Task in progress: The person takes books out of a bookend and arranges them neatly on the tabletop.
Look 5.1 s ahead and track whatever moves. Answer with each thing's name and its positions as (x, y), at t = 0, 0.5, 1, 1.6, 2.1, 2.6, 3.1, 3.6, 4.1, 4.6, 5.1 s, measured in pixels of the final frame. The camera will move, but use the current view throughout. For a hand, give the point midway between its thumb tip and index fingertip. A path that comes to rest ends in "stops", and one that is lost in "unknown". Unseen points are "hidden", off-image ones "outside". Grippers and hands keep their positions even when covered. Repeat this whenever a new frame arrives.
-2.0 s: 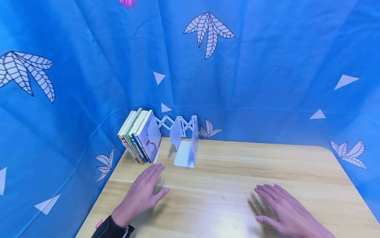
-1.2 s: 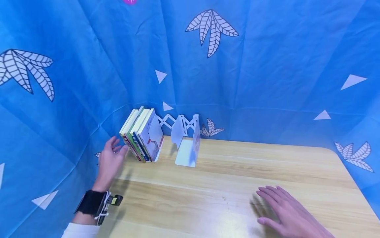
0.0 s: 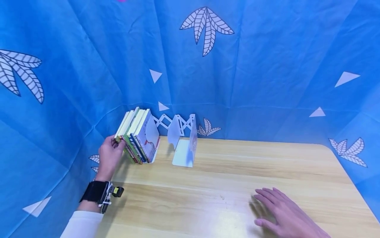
green paperback book: (125, 137) (121, 145) (122, 150) (114, 154) (102, 156) (104, 163) (137, 170) (162, 175) (178, 180) (194, 185) (201, 192)
left hand: (115, 138) (109, 144) (106, 147) (93, 148) (73, 152) (74, 155) (107, 161) (134, 162) (151, 165) (169, 168) (176, 173)
right hand: (251, 208) (251, 209) (254, 210) (254, 209) (252, 209) (251, 209) (249, 204) (244, 195) (233, 187) (219, 186) (215, 197)

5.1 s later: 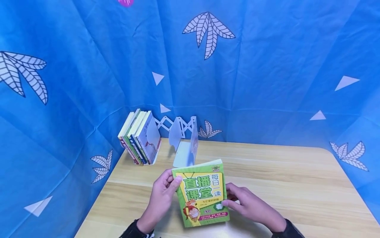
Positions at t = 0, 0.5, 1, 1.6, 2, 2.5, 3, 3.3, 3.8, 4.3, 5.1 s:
green paperback book: (201, 194) (201, 194) (211, 175) (219, 152) (216, 153) (211, 156) (211, 159) stops
left hand: (177, 175) (174, 174) (161, 167) (139, 163) (132, 164) (125, 162) (117, 153) (119, 150) (118, 149) (119, 147) (124, 144)
right hand: (216, 199) (215, 200) (224, 181) (229, 157) (225, 156) (220, 159) (220, 164) (220, 166) (223, 166) (225, 169) (229, 183)

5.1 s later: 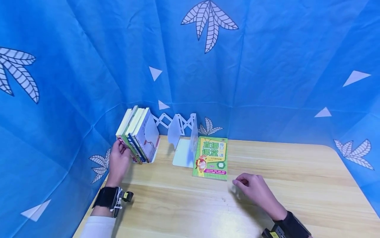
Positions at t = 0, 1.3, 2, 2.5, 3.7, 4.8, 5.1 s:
red Wimpy Kid book: (127, 136) (126, 138) (123, 146) (120, 153) (104, 161) (174, 176) (189, 184)
left hand: (121, 142) (120, 147) (114, 153) (106, 157) (80, 169) (152, 174) (167, 180)
right hand: (230, 182) (232, 191) (234, 192) (236, 192) (232, 193) (233, 189) (228, 189)

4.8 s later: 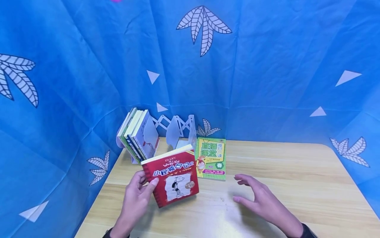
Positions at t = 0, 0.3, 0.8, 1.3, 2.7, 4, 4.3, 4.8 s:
red Wimpy Kid book: (172, 177) (187, 183) (207, 194) (217, 199) (244, 162) (247, 157) (246, 158) (242, 160)
left hand: (150, 175) (165, 180) (185, 188) (196, 191) (142, 158) (110, 143) (112, 142) (116, 141)
right hand: (230, 188) (226, 188) (222, 193) (226, 198) (255, 160) (254, 153) (252, 156) (252, 162)

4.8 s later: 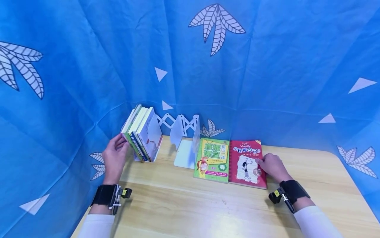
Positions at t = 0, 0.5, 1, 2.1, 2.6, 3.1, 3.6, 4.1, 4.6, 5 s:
pink and white book: (131, 134) (129, 134) (129, 135) (127, 144) (121, 153) (111, 156) (116, 160) (142, 168) (174, 175) (194, 186)
left hand: (120, 138) (122, 138) (124, 141) (119, 149) (107, 158) (93, 165) (96, 172) (122, 175) (154, 178) (173, 185)
right hand: (256, 166) (256, 166) (256, 166) (262, 166) (257, 170) (255, 173) (251, 175) (247, 179) (242, 184) (236, 188)

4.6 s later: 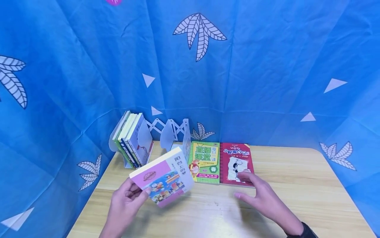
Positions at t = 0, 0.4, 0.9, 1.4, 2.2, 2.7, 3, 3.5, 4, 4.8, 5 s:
pink and white book: (163, 178) (183, 188) (202, 199) (212, 205) (215, 208) (214, 205) (220, 196) (236, 180) (264, 159) (279, 155) (279, 159)
left hand: (144, 182) (164, 189) (182, 197) (192, 201) (194, 199) (192, 196) (186, 192) (158, 173) (124, 161) (109, 150) (110, 148)
right hand: (231, 184) (226, 188) (218, 195) (213, 202) (218, 205) (218, 200) (225, 193) (241, 177) (270, 155) (284, 147) (284, 151)

